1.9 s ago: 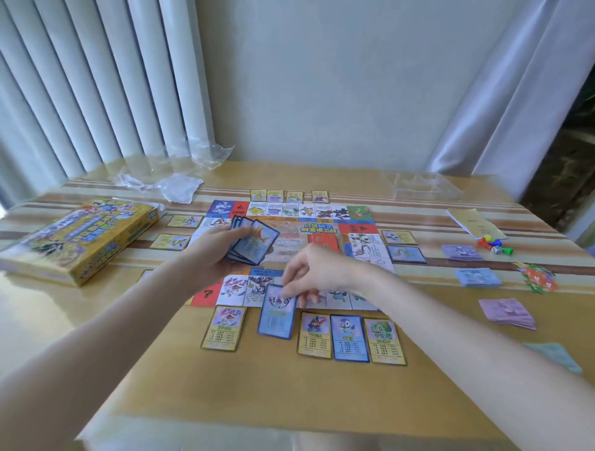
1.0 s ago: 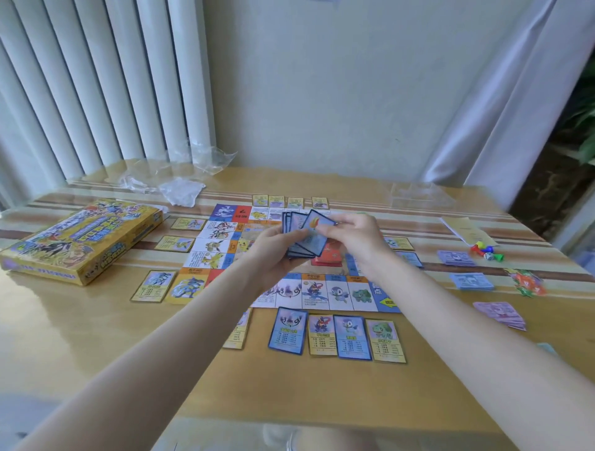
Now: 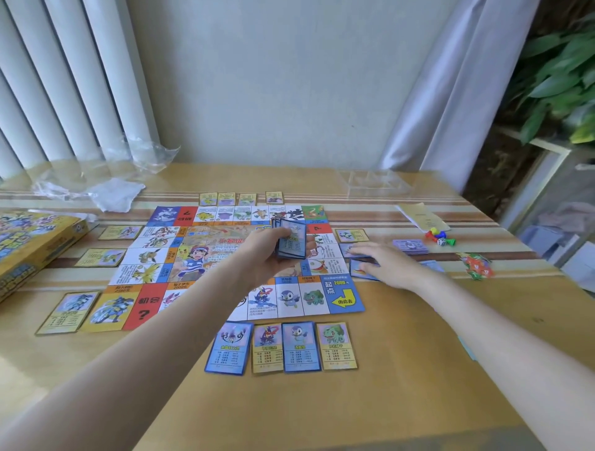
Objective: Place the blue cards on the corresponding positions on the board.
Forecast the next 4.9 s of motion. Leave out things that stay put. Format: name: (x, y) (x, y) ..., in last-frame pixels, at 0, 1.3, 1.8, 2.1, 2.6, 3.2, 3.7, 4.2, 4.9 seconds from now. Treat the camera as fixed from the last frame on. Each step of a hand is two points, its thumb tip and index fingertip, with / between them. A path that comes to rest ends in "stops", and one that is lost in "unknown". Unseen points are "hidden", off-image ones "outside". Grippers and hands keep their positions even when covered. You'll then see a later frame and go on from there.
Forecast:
stack of blue cards: (290, 238) (236, 238) (115, 250) (84, 265) (96, 276) (115, 261) (139, 234) (106, 218) (106, 214)
blue pale creature card: (292, 238) (276, 234) (180, 259) (139, 279) (146, 287) (169, 248) (174, 229) (157, 197) (139, 214)
blue card with yellow bird: hidden (236, 239) (110, 252) (79, 268) (89, 280) (110, 264) (136, 234) (104, 217) (105, 213)
left hand: (293, 233)/(299, 235) (243, 226)/(249, 229) (122, 235)/(136, 239) (80, 245)/(114, 251) (93, 262)/(121, 259) (116, 248)/(134, 247) (143, 224)/(154, 228) (108, 208)/(123, 209) (106, 201)/(125, 205)
right hand: (356, 260)/(344, 248) (288, 228)/(289, 224) (198, 246)/(201, 240) (167, 264)/(168, 261) (168, 269)/(166, 267) (196, 242)/(195, 237) (191, 239)/(182, 217) (176, 193)/(175, 189) (153, 202)/(149, 203)

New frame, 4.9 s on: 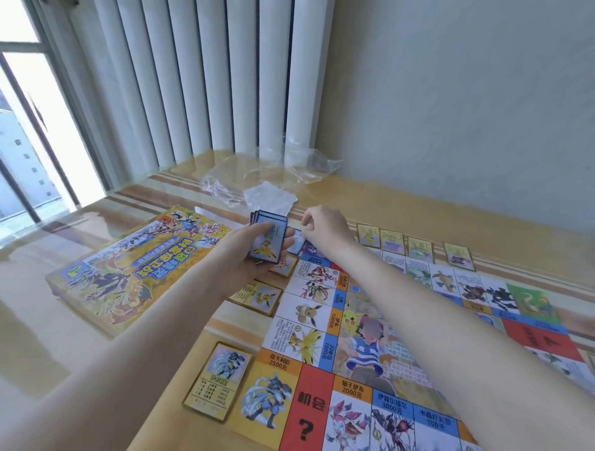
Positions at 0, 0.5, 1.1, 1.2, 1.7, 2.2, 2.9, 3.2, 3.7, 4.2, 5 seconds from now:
stack of blue cards: (268, 237) (305, 269) (247, 253) (207, 247) (206, 270) (264, 299) (383, 352) (401, 349) (434, 359) (436, 328) (486, 339)
blue card with yellow bird: (269, 238) (312, 273) (288, 248) (289, 256) (239, 319) stops
blue colourful creature card: hidden hidden (244, 266) (201, 261) (198, 282) (271, 318) (454, 366) (482, 383) (512, 402) (511, 372) outside
left hand: (273, 224)/(287, 229) (316, 256)/(324, 256) (258, 254)/(256, 242) (218, 248)/(220, 236) (217, 272)/(218, 256) (269, 280)/(284, 279) (411, 348)/(421, 343) (429, 356)/(433, 338) (459, 369)/(465, 356) (466, 340)/(452, 322) (515, 342)/(502, 326)
right hand: (311, 227)/(304, 226) (311, 256)/(319, 251) (292, 261)/(295, 254) (291, 264)/(301, 248) (256, 308)/(253, 306) (292, 289)/(297, 291) (446, 329)/(443, 329) (474, 318)/(467, 321) (514, 393)/(492, 359) (513, 348)/(510, 342) outside

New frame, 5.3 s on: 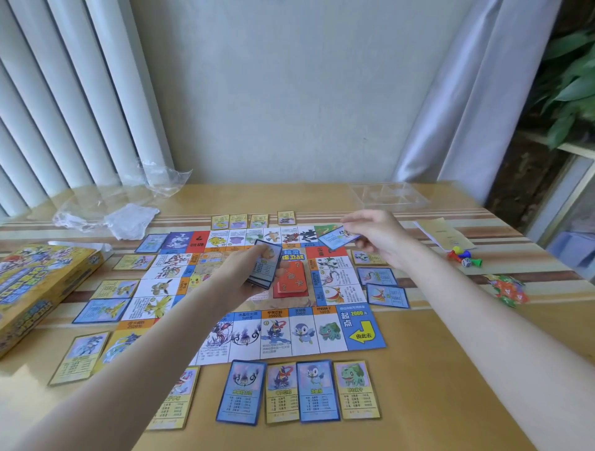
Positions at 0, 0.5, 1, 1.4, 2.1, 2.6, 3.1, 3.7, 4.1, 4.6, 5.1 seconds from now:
stack of blue cards: (264, 263) (258, 244) (273, 230) (272, 230) (242, 214) (250, 219) stops
blue colourful creature card: (339, 236) (326, 213) (319, 214) hidden hidden (323, 217) stops
blue card with yellow dragon: (265, 262) (260, 246) (276, 236) (283, 235) (284, 248) (284, 247) (285, 198) (269, 214) stops
left hand: (269, 249)/(275, 254) (262, 234)/(271, 236) (268, 226)/(286, 225) (279, 224)/(281, 223) (241, 203)/(247, 213) (246, 212)/(249, 219) (245, 212)/(245, 221) (245, 211)/(242, 221) (245, 211)/(244, 222) stops
right hand: (344, 228)/(341, 226) (329, 215)/(341, 210) (321, 216)/(326, 211) (276, 217)/(279, 216) (287, 207)/(285, 208) (280, 249)/(273, 234) (283, 202)/(276, 188) (266, 210)/(265, 205) (274, 196)/(277, 201) (282, 220)/(285, 215) (266, 220)/(268, 214)

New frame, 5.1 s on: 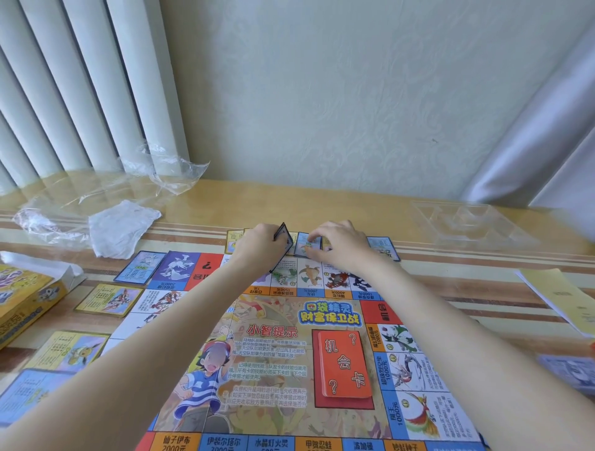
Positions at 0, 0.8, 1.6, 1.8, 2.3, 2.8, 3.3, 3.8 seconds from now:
stack of blue cards: (283, 242) (288, 227) (280, 243) (265, 292) (167, 406) outside outside outside
blue card with red winged creature: hidden (289, 228) (305, 252) (296, 300) outside outside outside outside
blue card with orange dragon: hidden hidden (281, 240) (267, 288) (169, 405) hidden hidden hidden
left hand: (278, 231)/(277, 246) (292, 212)/(310, 213) (294, 252)/(304, 239) (278, 285)/(290, 285) (177, 402)/(191, 389) outside outside outside
right hand: (303, 246)/(304, 235) (300, 181)/(291, 216) (322, 237)/(321, 230) (313, 281)/(314, 276) outside outside outside outside

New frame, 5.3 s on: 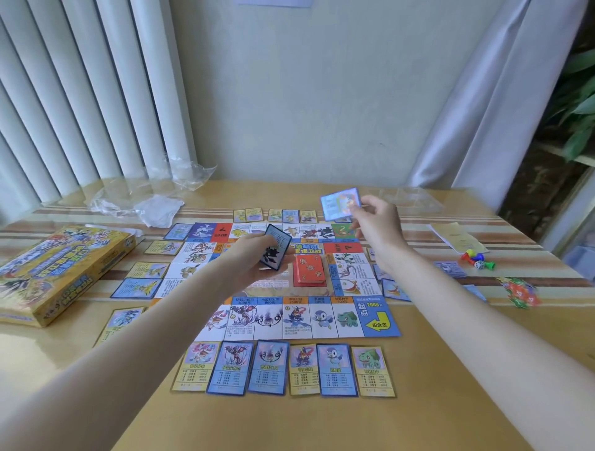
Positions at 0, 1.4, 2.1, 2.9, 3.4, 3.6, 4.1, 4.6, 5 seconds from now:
blue card with orange dragon: (340, 205) (265, 252) (236, 239) (155, 254) stops
blue card with black creature: (274, 247) (208, 250) (153, 229) (116, 242) (123, 256) (124, 253) (138, 249) (148, 240) (166, 238)
left hand: (276, 245)/(283, 242) (214, 236)/(224, 244) (145, 210)/(168, 220) (113, 230)/(125, 236) (122, 239)/(131, 252) (123, 236)/(134, 248) (142, 232)/(140, 248) (146, 223)/(157, 236) (150, 209)/(186, 227)
right hand: (352, 207)/(346, 204) (275, 254)/(273, 244) (246, 238)/(238, 223) (158, 247)/(162, 242) (175, 239)/(171, 245) (176, 238)/(171, 243) (176, 237)/(173, 242) (182, 228)/(172, 235) (178, 225)/(175, 222)

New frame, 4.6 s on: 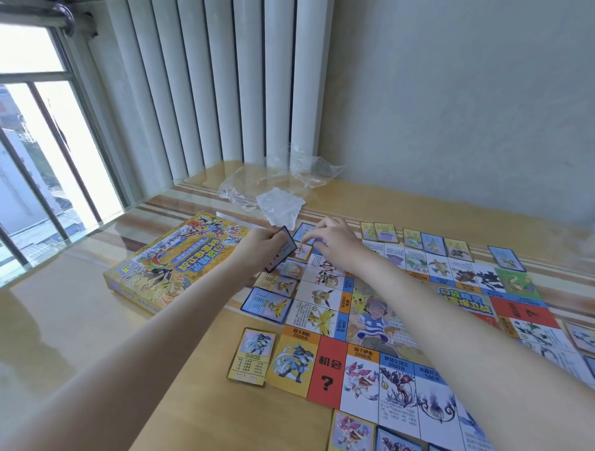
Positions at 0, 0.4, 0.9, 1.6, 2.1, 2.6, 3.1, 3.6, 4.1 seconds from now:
blue card with orange dragon: (290, 270) (290, 270) (290, 270) (290, 270) (290, 270) (291, 269) (291, 266) (290, 264) (373, 239)
blue card with black creature: (281, 247) (307, 254) (379, 219) (388, 235) (381, 255) (371, 250) (353, 294) (362, 271) (469, 268)
left hand: (283, 229)/(288, 243) (297, 216)/(332, 245) (361, 223)/(366, 223) (367, 215)/(373, 217) (280, 240)/(292, 241) (289, 259)/(276, 260) (306, 272)/(264, 236) (277, 255)/(271, 251) (365, 214)/(368, 219)
right hand: (313, 237)/(299, 242) (323, 242)/(318, 236) (397, 226)/(400, 214) (404, 255)/(404, 255) (386, 235)/(388, 244) (379, 231)/(380, 239) (354, 274)/(353, 280) (365, 254)/(370, 257) (450, 246)/(461, 245)

